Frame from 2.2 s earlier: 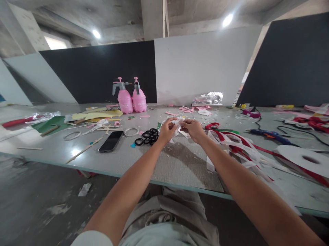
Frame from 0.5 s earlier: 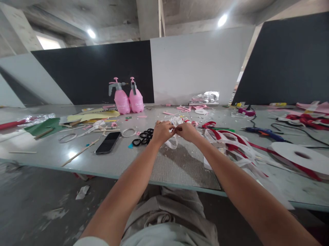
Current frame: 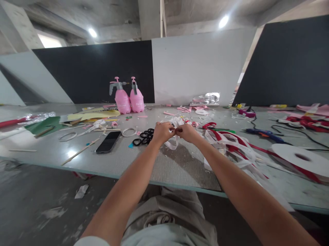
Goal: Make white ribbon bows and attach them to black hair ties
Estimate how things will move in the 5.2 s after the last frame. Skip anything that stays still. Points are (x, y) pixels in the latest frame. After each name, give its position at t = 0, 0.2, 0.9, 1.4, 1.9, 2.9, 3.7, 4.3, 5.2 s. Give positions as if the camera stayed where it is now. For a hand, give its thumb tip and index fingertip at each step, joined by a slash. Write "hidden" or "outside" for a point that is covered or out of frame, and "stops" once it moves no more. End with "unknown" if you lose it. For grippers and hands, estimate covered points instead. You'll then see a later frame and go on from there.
left hand: (175, 130)/(175, 131) (171, 127)/(172, 128) (176, 126)/(174, 128) (175, 128)/(173, 129) (174, 131)/(173, 131) (175, 124)/(173, 127) (174, 124)/(171, 129) (174, 126)/(174, 128) (172, 129)/(171, 132)
right hand: (176, 132)/(176, 135) (176, 130)/(177, 135) (175, 129)/(175, 132) (176, 130)/(176, 133) (176, 132)/(175, 135) (175, 126)/(176, 130) (174, 127)/(175, 129) (174, 124)/(177, 128) (175, 130)/(175, 133)

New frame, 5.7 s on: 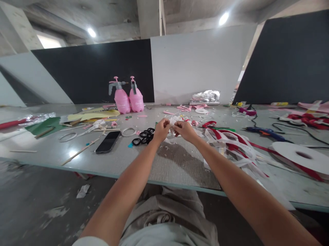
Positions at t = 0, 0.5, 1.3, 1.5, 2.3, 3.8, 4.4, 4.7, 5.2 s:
left hand: (169, 126)/(169, 126) (174, 124)/(174, 121) (174, 125)/(174, 124) (174, 125)/(173, 125) (170, 122)/(171, 125) (172, 122)/(171, 124) (161, 117)/(162, 121) (168, 118)/(168, 125) (172, 124)/(171, 124)

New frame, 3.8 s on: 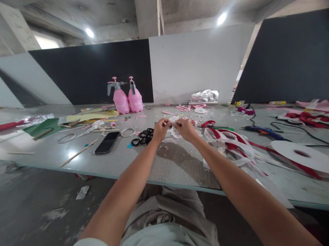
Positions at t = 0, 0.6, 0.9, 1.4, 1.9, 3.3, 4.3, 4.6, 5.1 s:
white ribbon bow: (173, 126) (167, 125) (171, 125) (172, 126) (172, 126) (173, 126) (165, 127) (169, 126) (172, 126)
left hand: (171, 122)/(170, 124) (160, 117)/(161, 121) (167, 118)/(167, 125) (171, 124)/(171, 124) (172, 125)/(170, 125) (172, 123)/(171, 126) (163, 119)/(162, 123) (162, 117)/(161, 122) (174, 122)/(173, 125)
right hand: (174, 124)/(178, 129) (170, 124)/(171, 129) (174, 122)/(176, 127) (173, 124)/(176, 129) (175, 126)/(174, 130) (175, 125)/(177, 129) (169, 127)/(168, 131) (172, 123)/(171, 125) (172, 123)/(174, 127)

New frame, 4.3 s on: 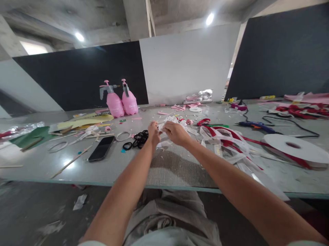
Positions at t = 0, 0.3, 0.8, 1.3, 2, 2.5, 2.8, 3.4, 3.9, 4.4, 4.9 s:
white ribbon bow: (161, 128) (164, 128) (167, 127) (164, 127) (169, 125) (171, 125) (170, 126) stops
left hand: (159, 121)/(158, 125) (157, 119)/(156, 124) (169, 123)/(168, 127) (164, 122)/(162, 128) (171, 126)/(169, 130) (172, 127)/(170, 130) (170, 126)/(168, 130) (171, 130)/(170, 135) stops
right hand: (164, 129)/(164, 133) (167, 124)/(167, 126) (168, 125)/(170, 128) (165, 128)/(168, 131) (172, 124)/(170, 120) (174, 121)/(172, 119) (173, 122)/(171, 123) (173, 129)/(171, 131) (174, 130)/(173, 131) (173, 129)/(173, 132) (170, 129)/(169, 127)

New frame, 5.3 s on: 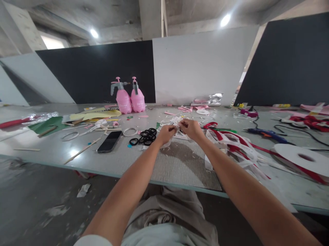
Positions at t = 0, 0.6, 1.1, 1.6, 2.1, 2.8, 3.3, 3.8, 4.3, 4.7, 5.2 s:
left hand: (177, 130)/(174, 135) (176, 129)/(173, 133) (177, 130)/(180, 123) (178, 128)/(178, 131) (178, 125)/(177, 128) (177, 128)/(177, 131) stops

